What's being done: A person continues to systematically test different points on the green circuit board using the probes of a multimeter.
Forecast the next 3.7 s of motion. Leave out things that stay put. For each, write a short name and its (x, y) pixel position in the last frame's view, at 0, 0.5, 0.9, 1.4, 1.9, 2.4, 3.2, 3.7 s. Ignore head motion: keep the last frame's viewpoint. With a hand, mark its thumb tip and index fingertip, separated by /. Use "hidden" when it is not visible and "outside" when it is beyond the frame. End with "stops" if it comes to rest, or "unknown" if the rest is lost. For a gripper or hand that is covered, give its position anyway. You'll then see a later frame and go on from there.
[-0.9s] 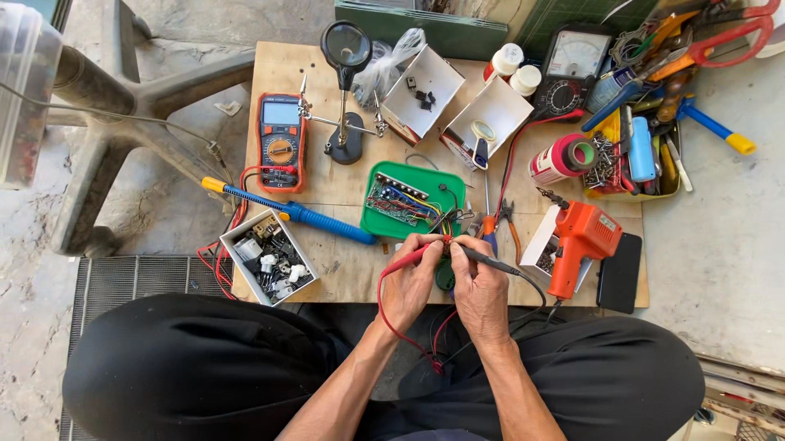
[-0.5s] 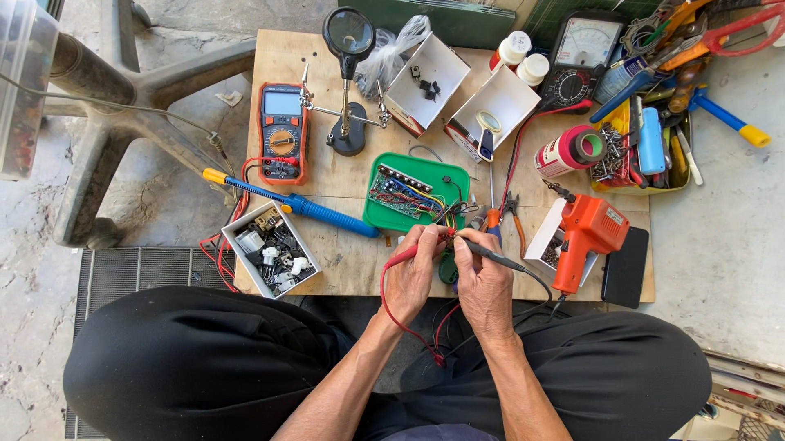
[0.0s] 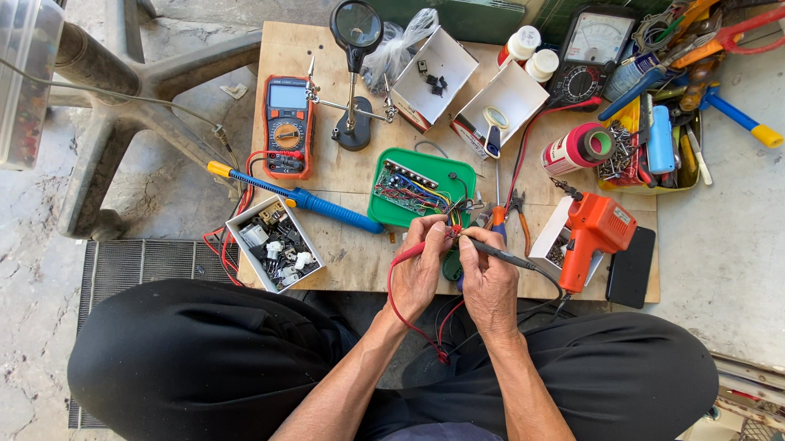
red multimeter probe: (420, 247) (421, 249) (421, 251) (430, 258) (440, 262) (427, 260) (419, 258) (415, 258)
black multimeter probe: (493, 250) (487, 251) (481, 251) (486, 241) (496, 237) (502, 246) stops
left hand: (441, 223)/(449, 218) (440, 223)/(447, 217) (441, 225)/(447, 217) (448, 232)/(449, 217) (454, 241)/(453, 214) (448, 237)/(446, 213) (444, 232)/(447, 217) (441, 234)/(445, 218)
right hand: (465, 239)/(462, 234) (461, 238)/(457, 233) (458, 238)/(454, 232) (459, 235)/(457, 228) (464, 233)/(460, 227) (470, 236)/(468, 233) (476, 233)/(471, 233) (478, 230)/(472, 230)

